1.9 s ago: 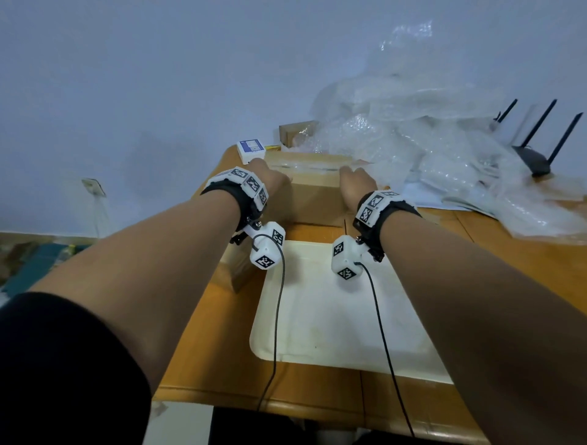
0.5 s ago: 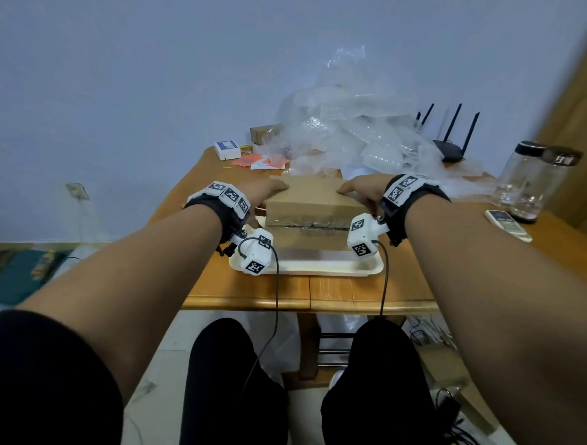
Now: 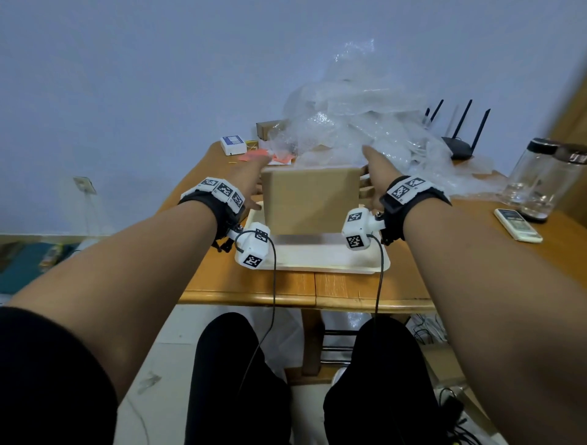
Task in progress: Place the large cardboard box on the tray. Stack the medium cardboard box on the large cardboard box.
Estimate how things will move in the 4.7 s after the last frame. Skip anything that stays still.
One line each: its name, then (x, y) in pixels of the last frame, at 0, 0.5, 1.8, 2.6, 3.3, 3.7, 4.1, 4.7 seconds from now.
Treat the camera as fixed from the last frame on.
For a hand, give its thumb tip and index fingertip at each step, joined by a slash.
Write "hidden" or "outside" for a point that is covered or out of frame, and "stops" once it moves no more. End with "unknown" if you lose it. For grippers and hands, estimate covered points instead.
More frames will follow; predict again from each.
large cardboard box: (311, 200) (316, 211) (311, 227) (309, 220) (317, 225) stops
left hand: (276, 156)/(272, 170) (278, 191)/(275, 190) (298, 183)/(294, 176) (281, 200)/(265, 190) (246, 216)/(257, 206) (253, 230)/(243, 241) (261, 233)/(244, 246) (276, 225)/(272, 216)
right hand: (360, 149)/(354, 176) (348, 198)/(352, 196) (313, 185)/(317, 175) (339, 200)/(346, 185) (371, 210)/(364, 210) (375, 238)/(378, 247) (381, 237)/(386, 250) (377, 214)/(366, 219)

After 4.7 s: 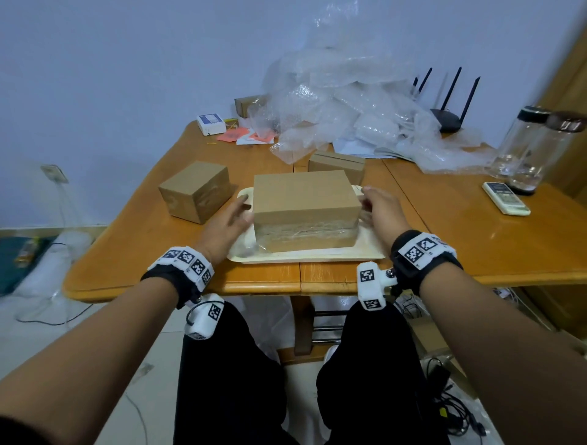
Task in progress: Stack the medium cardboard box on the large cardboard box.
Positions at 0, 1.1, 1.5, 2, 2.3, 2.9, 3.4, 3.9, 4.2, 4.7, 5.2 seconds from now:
medium cardboard box: (195, 190) (195, 190) (195, 190) (195, 190) (195, 190) (195, 190) (195, 190) (195, 190) (195, 190) (194, 172) (198, 160)
left hand: (255, 210)/(252, 199) (248, 247)/(263, 212) (241, 210)/(254, 212) (202, 211)/(208, 178) (212, 196)/(223, 184) (248, 180)/(247, 204) (246, 173)/(247, 182) (192, 174)/(195, 171) (195, 179)/(170, 163) (202, 185)/(177, 172) (199, 172)/(178, 156)
right hand: (363, 193)/(352, 198) (356, 192)/(337, 198) (357, 192)/(338, 197) (358, 193)/(339, 197) (357, 192)/(339, 199) (353, 189)/(336, 207) (336, 160)/(326, 147) (238, 169)/(223, 166) (184, 154)/(189, 161) (199, 157)/(214, 154) (217, 150)/(221, 156)

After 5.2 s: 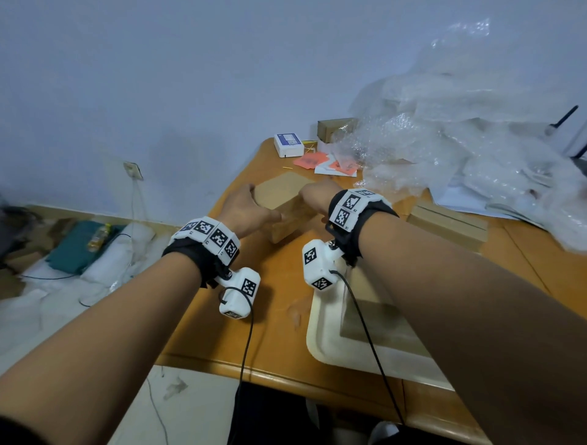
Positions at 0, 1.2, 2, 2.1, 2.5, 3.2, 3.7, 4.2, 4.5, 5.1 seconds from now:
medium cardboard box: (284, 204) (433, 222) (433, 256) (432, 256) (444, 226) (442, 223) (442, 250) (439, 253) (441, 255) (443, 258)
left hand: (282, 216)/(260, 192) (460, 197)/(418, 187) (443, 226)/(413, 270) (437, 224)/(395, 253) (490, 228)/(425, 194) (427, 267)/(418, 162) (450, 237)/(415, 204) (410, 216)/(413, 246) (430, 210)/(421, 218) (445, 216)/(420, 223)
right hand: (307, 193)/(309, 200) (477, 181)/(463, 194) (460, 199)/(450, 223) (449, 202)/(438, 236) (493, 174)/(463, 210) (503, 199)/(484, 206) (490, 225)/(470, 234) (489, 226)/(472, 245) (493, 225)/(477, 242) (494, 224)/(471, 240)

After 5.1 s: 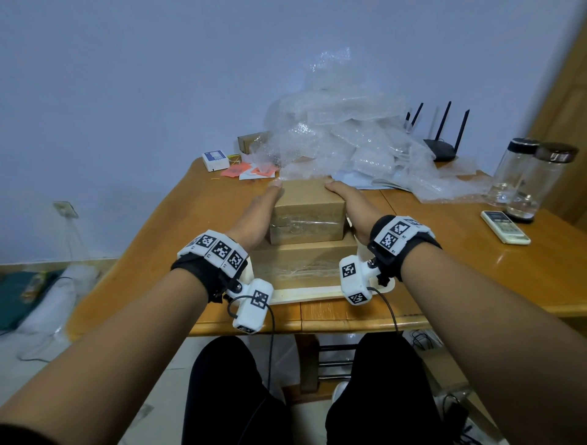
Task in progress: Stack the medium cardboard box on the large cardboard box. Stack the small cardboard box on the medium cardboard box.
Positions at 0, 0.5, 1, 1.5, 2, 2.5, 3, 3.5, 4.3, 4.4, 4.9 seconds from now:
small cardboard box with label: hidden hidden hidden (339, 202) (339, 202) (339, 202) (326, 197) (323, 189) (320, 128) (322, 122) (302, 137)
left hand: (283, 175)/(288, 190) (276, 184)/(293, 207) (274, 173)/(288, 184) (334, 159)/(316, 157) (312, 137)/(297, 166) (301, 163)/(297, 191) (301, 180)/(304, 189) (307, 176)/(311, 186) (299, 116)/(304, 128) (297, 103)/(299, 121) (287, 110)/(289, 114)
right hand: (327, 180)/(319, 194) (327, 180)/(317, 193) (331, 169)/(319, 186) (364, 161)/(362, 175) (369, 168)/(369, 182) (361, 179)/(352, 188) (346, 200)/(352, 199) (338, 181)/(334, 191) (338, 132)/(339, 132) (340, 120)/(338, 129) (334, 94)/(331, 116)

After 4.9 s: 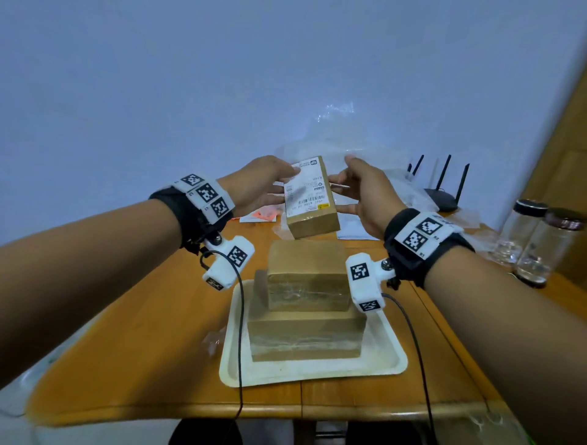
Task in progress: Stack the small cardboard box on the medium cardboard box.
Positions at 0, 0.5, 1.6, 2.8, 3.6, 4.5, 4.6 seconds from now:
small cardboard box with label: (310, 197) (316, 209) (311, 247) (317, 214) (307, 211) (313, 262) (314, 263)
left hand: (296, 171)/(297, 176) (295, 183)/(297, 175) (319, 253)/(301, 225) (284, 189)/(285, 179) (297, 203)/(267, 172) (280, 218)/(266, 238) (280, 218)/(263, 238)
right hand: (345, 159)/(342, 181) (331, 186)/(330, 191) (322, 220)/(324, 218) (315, 190)/(312, 194) (310, 233)/(334, 184) (343, 247)/(335, 202) (344, 247)/(341, 198)

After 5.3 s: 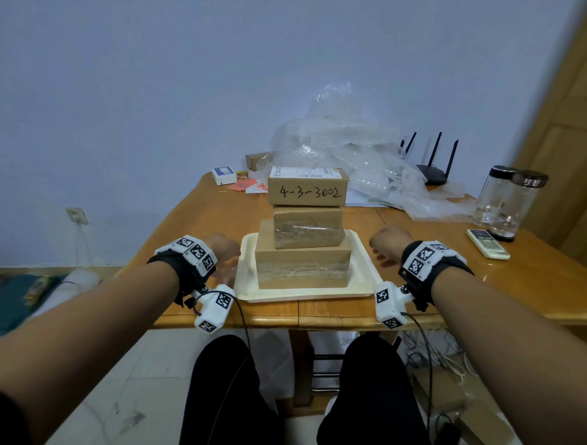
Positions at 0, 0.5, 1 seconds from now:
white tray: (307, 273) (310, 266) (321, 248)
left hand: (238, 254)/(236, 258) (251, 263)/(242, 270) (266, 246)/(259, 252)
right hand: (376, 244)/(373, 249) (370, 267)/(382, 276) (376, 251)/(387, 260)

